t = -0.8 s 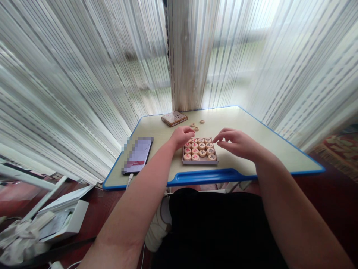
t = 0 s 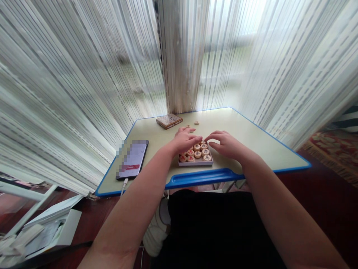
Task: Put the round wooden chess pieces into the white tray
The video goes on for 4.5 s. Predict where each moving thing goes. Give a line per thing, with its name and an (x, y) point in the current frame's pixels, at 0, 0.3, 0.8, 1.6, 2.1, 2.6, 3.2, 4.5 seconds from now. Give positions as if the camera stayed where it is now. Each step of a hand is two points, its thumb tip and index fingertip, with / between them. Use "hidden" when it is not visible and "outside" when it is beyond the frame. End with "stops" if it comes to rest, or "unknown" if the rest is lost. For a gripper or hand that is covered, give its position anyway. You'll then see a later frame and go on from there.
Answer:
round wooden chess piece: (196, 123) (196, 123) (196, 123) (199, 123) (201, 123) (202, 138) (202, 139) (198, 142)
left hand: (202, 138)/(201, 140) (200, 137)/(200, 139) (185, 133)/(187, 133) (182, 130)/(182, 132) (184, 125)/(184, 131) (188, 125)/(188, 132) (193, 128)/(192, 132) (196, 138)/(197, 139)
right hand: (210, 142)/(204, 141) (209, 142)/(204, 142) (208, 138)/(208, 142) (198, 124)/(195, 121) (200, 125)/(200, 123) (201, 139)/(199, 138) (199, 140)/(202, 136) (199, 147)/(199, 144)

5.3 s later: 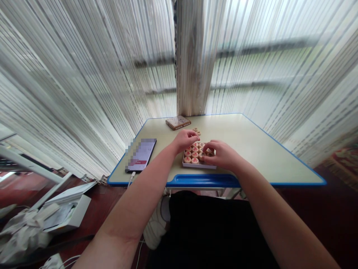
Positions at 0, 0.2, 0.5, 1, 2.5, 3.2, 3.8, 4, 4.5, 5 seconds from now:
round wooden chess piece: (199, 134) (199, 134) (199, 134) (199, 134) (200, 134) (206, 134) (206, 138) (209, 155) (204, 160) (202, 160)
round wooden chess piece: (195, 130) (195, 130) (195, 130) (195, 130) (195, 130) (192, 131) (188, 134) hidden hidden hidden
left hand: (197, 138)/(199, 141) (197, 138)/(198, 141) (192, 134)/(193, 138) (192, 136)/(193, 140) (192, 130)/(195, 128) (193, 132)/(193, 131) (192, 138)/(189, 135) (187, 136)/(186, 134) stops
right hand: (203, 157)/(203, 154) (203, 156)/(204, 154) (203, 156)/(204, 154) (206, 151)/(203, 151) (202, 134)/(201, 134) (206, 133)/(205, 133) (206, 140)/(205, 138) (207, 155)/(206, 151) (205, 162)/(202, 157) (203, 164)/(201, 158)

